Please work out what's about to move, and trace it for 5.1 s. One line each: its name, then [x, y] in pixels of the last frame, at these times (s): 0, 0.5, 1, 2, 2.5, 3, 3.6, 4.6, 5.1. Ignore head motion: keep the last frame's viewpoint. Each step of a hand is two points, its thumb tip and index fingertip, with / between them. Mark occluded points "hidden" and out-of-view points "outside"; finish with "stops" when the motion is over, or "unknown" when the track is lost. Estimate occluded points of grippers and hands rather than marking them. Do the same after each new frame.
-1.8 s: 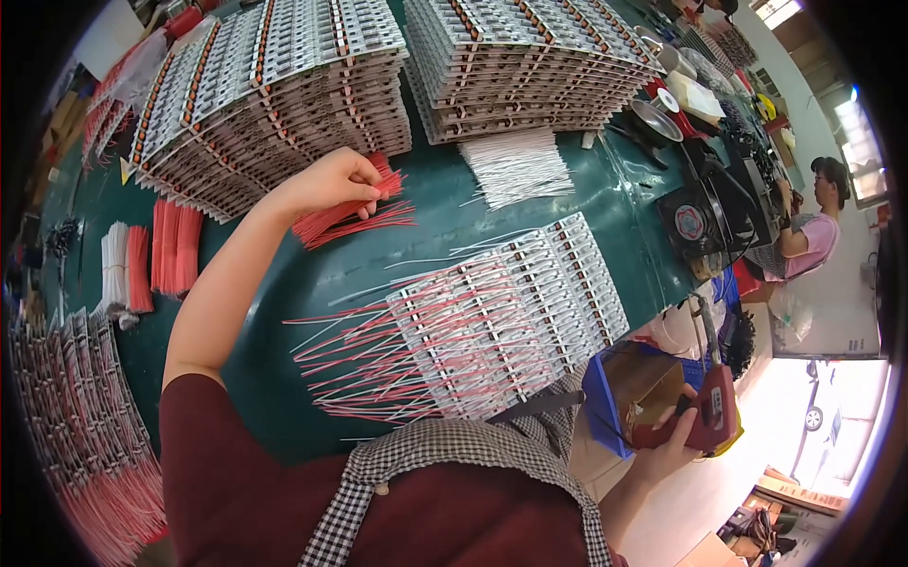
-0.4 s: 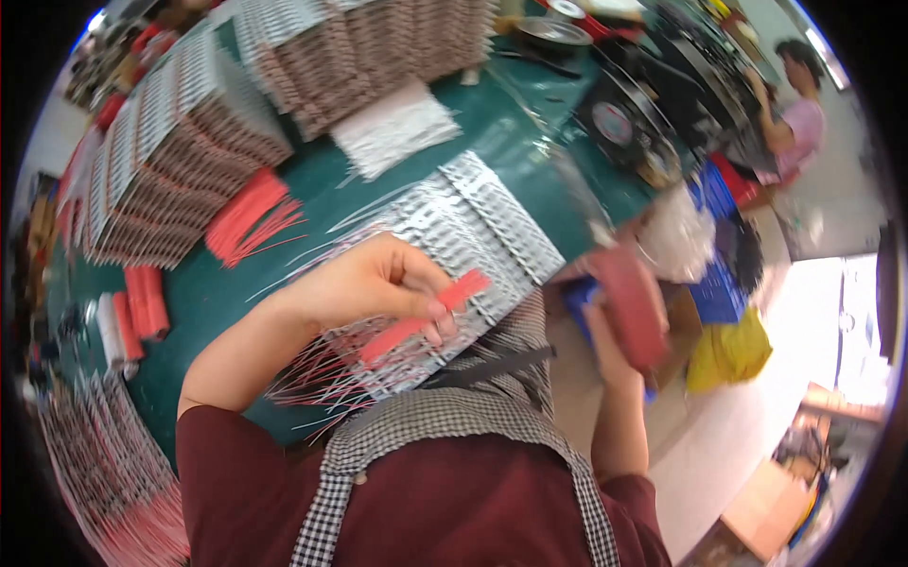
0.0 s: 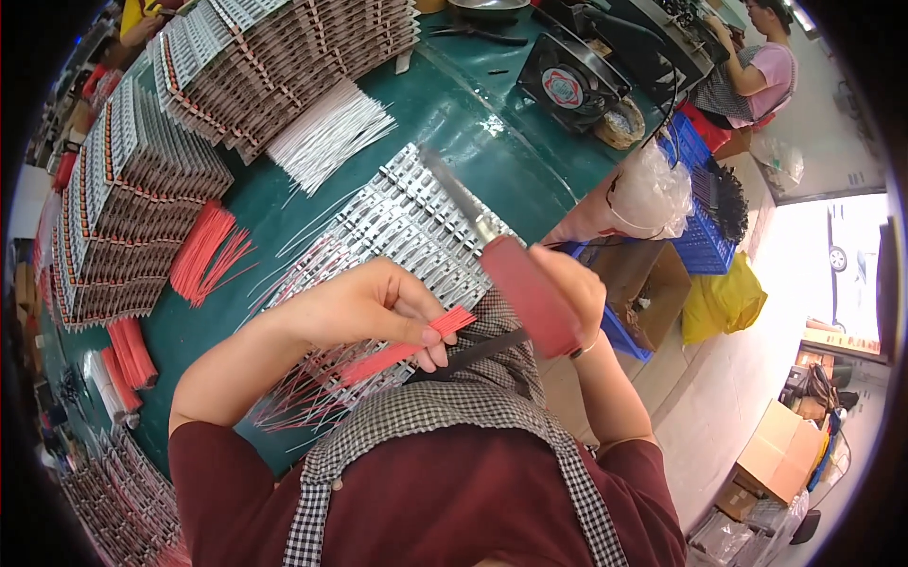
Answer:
red soldering gun: [519, 281] [528, 220] [498, 245] [497, 260] [503, 258] [501, 267] [513, 271] [497, 275] [511, 274]
small bunch of red wires: [407, 346] [371, 174] [284, 242] [285, 252] [287, 237] stops
left hand: [434, 336]/[447, 341] [353, 177]/[360, 168] [370, 212]/[365, 208] [361, 225]/[361, 217] [371, 220]/[367, 216] [378, 218]/[368, 223] stops
right hand: [509, 306]/[516, 248] [500, 276]/[511, 222] [473, 295]/[485, 233] [463, 314]/[485, 256] [473, 312]/[484, 261] [472, 321]/[491, 266] [476, 325]/[486, 282] [465, 329]/[486, 271] [470, 328]/[499, 266]

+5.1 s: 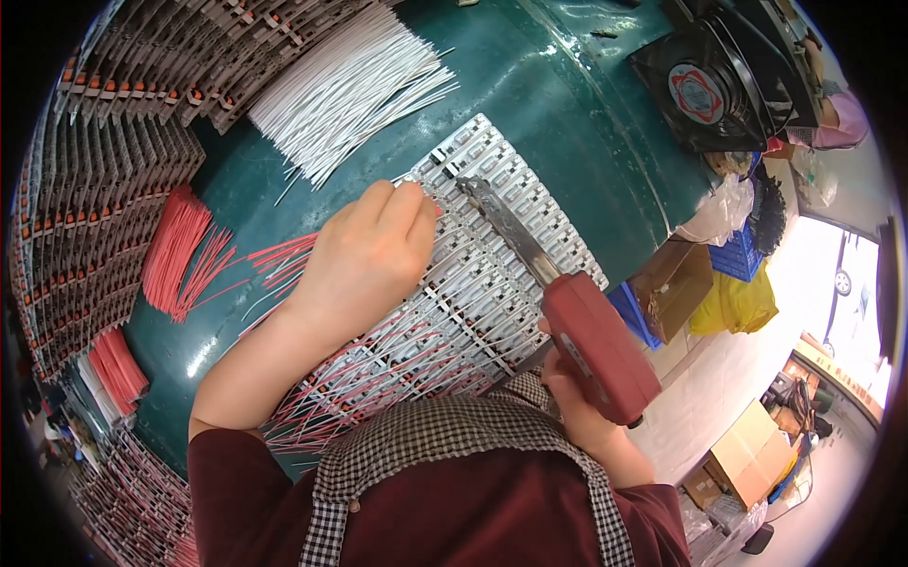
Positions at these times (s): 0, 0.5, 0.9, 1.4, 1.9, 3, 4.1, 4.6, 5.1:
red soldering gun: [585, 320] [585, 328] [581, 327] [571, 331] [595, 343] [587, 352] [581, 340] [604, 347] [583, 349]
small bunch of red wires: [295, 254] [307, 256] [307, 258] [310, 259] [313, 249] [324, 259] [317, 268] [308, 260] [332, 284]
left hand: [424, 223]/[411, 226] [434, 235]/[420, 238] [432, 238]/[421, 239] [422, 243]/[422, 236] [431, 244]/[428, 240] [438, 252]/[436, 245] [437, 249]/[439, 237] [435, 253]/[457, 237] [445, 265]/[460, 243]
right hand: [527, 376]/[572, 306] [537, 380]/[563, 315] [532, 383]/[558, 317] [526, 375]/[566, 309] [546, 393]/[563, 334] [537, 390]/[573, 331] [530, 387]/[568, 321] [556, 393]/[585, 326] [535, 394]/[555, 348]

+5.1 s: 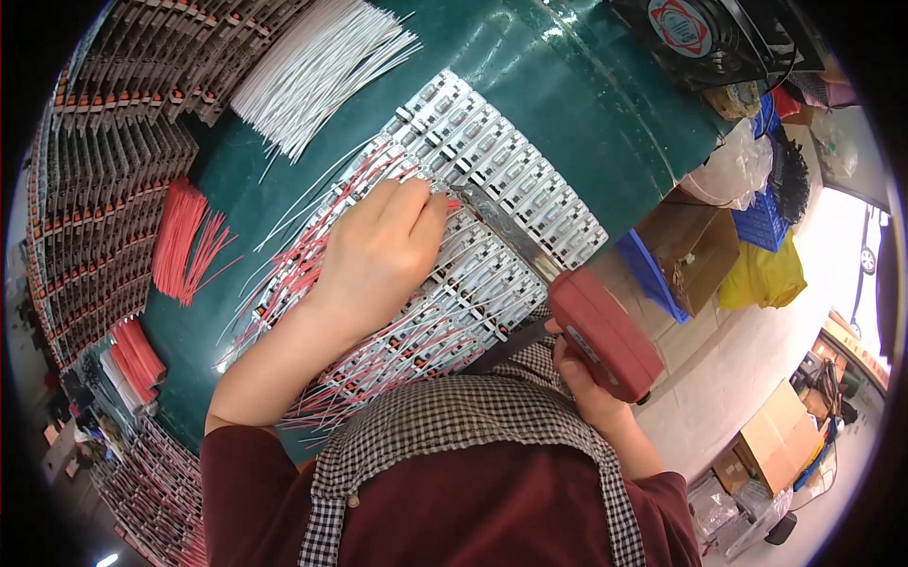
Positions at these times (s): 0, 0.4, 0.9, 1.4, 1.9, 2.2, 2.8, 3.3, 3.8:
red soldering gun: [590, 315] [575, 317] [600, 325] [618, 327] [616, 324] [619, 324] [603, 288] [577, 294] [579, 317]
small bunch of red wires: [312, 252] [312, 245] [314, 247] [313, 238] [313, 252] [310, 265] [461, 384] [457, 390] [461, 398]
left hand: [427, 226]/[440, 202] [425, 225]/[438, 203] [436, 221]/[424, 219] [430, 235]/[442, 213] [434, 223]/[441, 208] [450, 231]/[453, 224] [532, 365]/[531, 366] [534, 368]/[528, 370] [525, 389]/[524, 385]
right hand: [539, 365]/[559, 314] [533, 358]/[577, 291] [542, 371]/[574, 313] [572, 377]/[596, 296] [568, 377]/[591, 295] [571, 378]/[599, 304] [545, 353]/[558, 306] [538, 361]/[566, 274] [540, 375]/[580, 288]

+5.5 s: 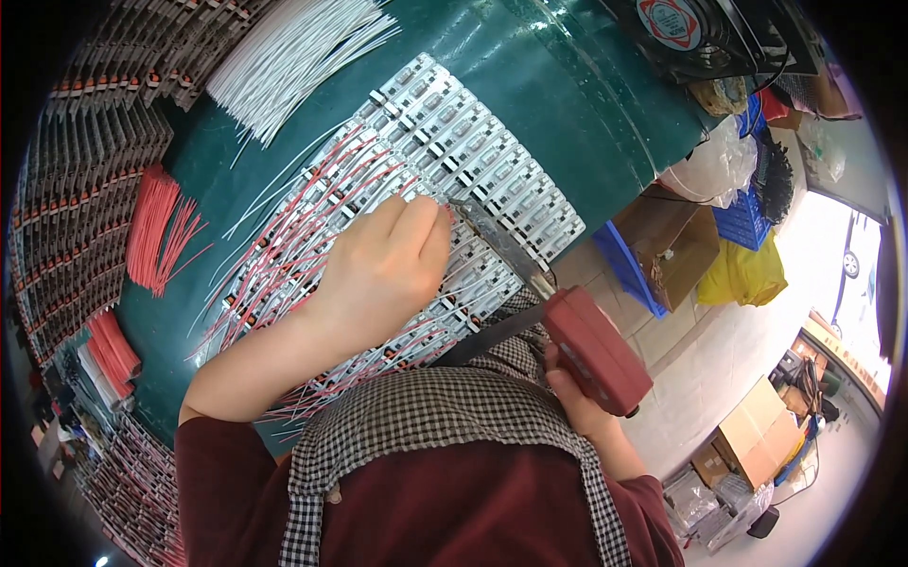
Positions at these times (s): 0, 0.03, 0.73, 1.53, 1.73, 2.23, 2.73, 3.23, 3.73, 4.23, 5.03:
red soldering gun: [582, 332] [580, 332] [594, 344] [579, 344] [580, 351] [589, 351] [582, 353] [596, 358] [590, 362] [584, 365] [594, 368]
small bunch of red wires: [308, 275] [308, 275] [310, 277] [318, 294] [317, 296] [319, 312] [321, 308] [327, 299] [335, 316] [334, 312] [345, 313]
left hand: [429, 236]/[431, 225] [430, 236]/[428, 230] [432, 241]/[429, 234] [443, 246]/[441, 238] [443, 247]/[440, 240] [453, 256]/[450, 250] [450, 260]/[449, 251] [455, 262]/[456, 256] [459, 272]/[461, 263] [454, 274]/[458, 268] [469, 283]/[471, 277]
right hand: [530, 375]/[557, 323] [530, 374]/[560, 320] [536, 383]/[556, 341] [534, 380]/[574, 319] [533, 380]/[579, 322] [538, 389]/[560, 348] [539, 384]/[580, 327] [544, 393]/[578, 342] [543, 396]/[577, 340] [543, 394]/[580, 340] [546, 400]/[576, 351]

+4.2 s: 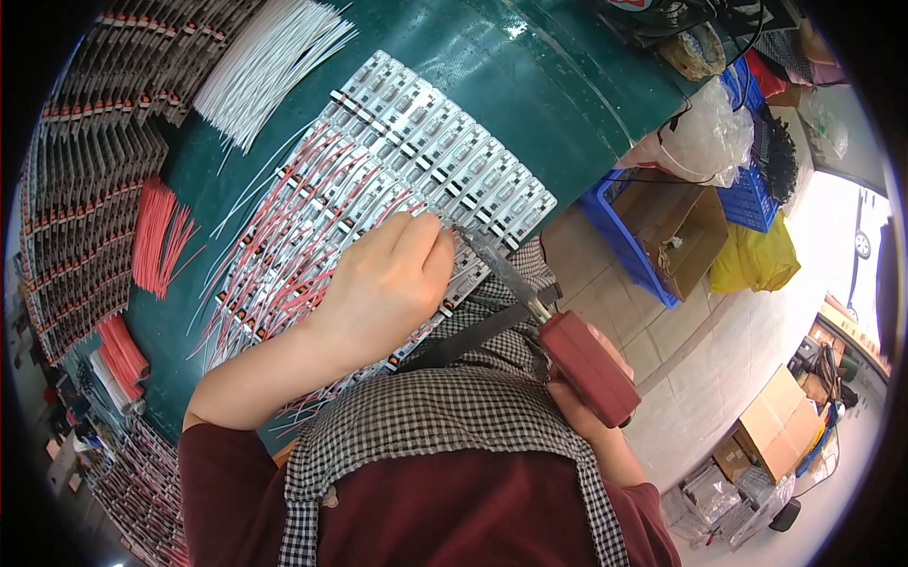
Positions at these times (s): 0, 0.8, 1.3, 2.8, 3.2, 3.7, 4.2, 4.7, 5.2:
red soldering gun: [576, 352] [590, 357] [595, 363] [602, 373] [596, 369] [605, 371] [666, 347] [674, 336] [703, 274]
circuit board panel with red and white wires: [370, 214] [370, 214] [370, 214] [370, 214] [370, 214] [370, 214] [370, 214] [370, 214] [357, 243]
left hand: [428, 260]/[430, 253] [444, 268]/[443, 262] [444, 268]/[442, 261] [469, 289]/[475, 272] [465, 286]/[479, 266] [470, 284]/[484, 264] [389, 289]/[394, 266] [291, 256]/[261, 198] [408, 338]/[414, 300]
right hand: [534, 384]/[570, 326] [542, 392]/[571, 339] [547, 396]/[584, 341] [556, 407]/[575, 363] [553, 404]/[569, 360] [554, 402]/[583, 355] [628, 375]/[629, 334] [641, 360]/[650, 316] [648, 296]/[670, 254]

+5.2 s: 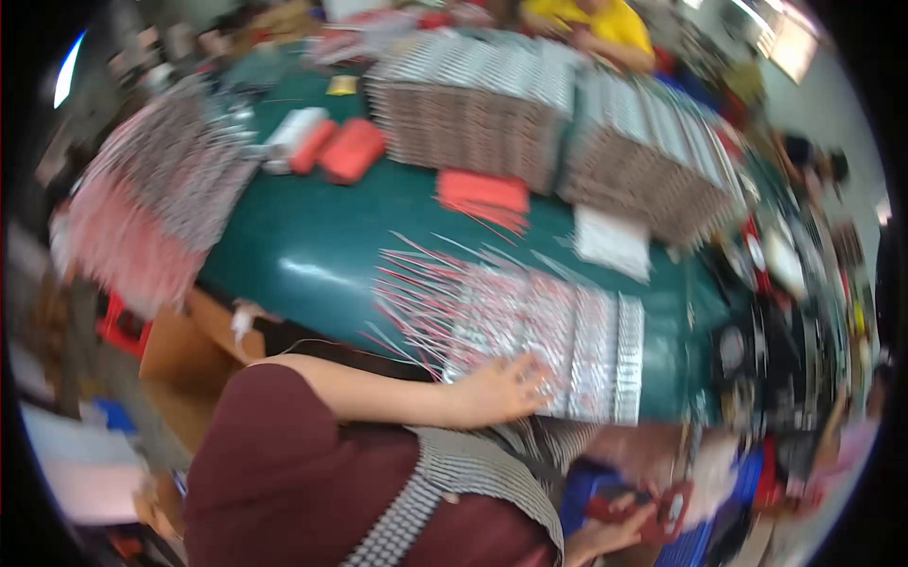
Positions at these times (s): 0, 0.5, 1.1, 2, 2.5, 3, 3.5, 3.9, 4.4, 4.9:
red soldering gun: [667, 507] hidden hidden [668, 471] [651, 523] [670, 536] [676, 534] [680, 532] [686, 530] [670, 542]
circuit board panel with red and white wires: [542, 343] [131, 122] [123, 113] [165, 83] [165, 83] [165, 83] [165, 83] [165, 83] hidden hidden
bare white circuit board panel: [660, 125] [660, 125] [660, 125] [660, 125] [667, 134] [687, 242] [597, 354] [610, 357] [633, 355] [640, 357]
left hand: [510, 406]/[543, 392] [162, 57]/[206, 10] [140, 93]/[140, 92] [311, 49]/[305, 25] [643, 177]/[664, 142] [574, 257]/[617, 239] [556, 402]/[591, 389] [516, 397]/[570, 374] [535, 412]/[582, 382] [550, 423]/[594, 385]
right hand: [631, 500]/[652, 493] [664, 459]/[673, 443] [631, 456]/[646, 446] [644, 468]/[657, 459] [640, 518]/[652, 511] [662, 526]/[669, 520] [666, 530]/[673, 525] [664, 529]/[664, 519] [677, 525]/[680, 514] [660, 537]/[669, 530]

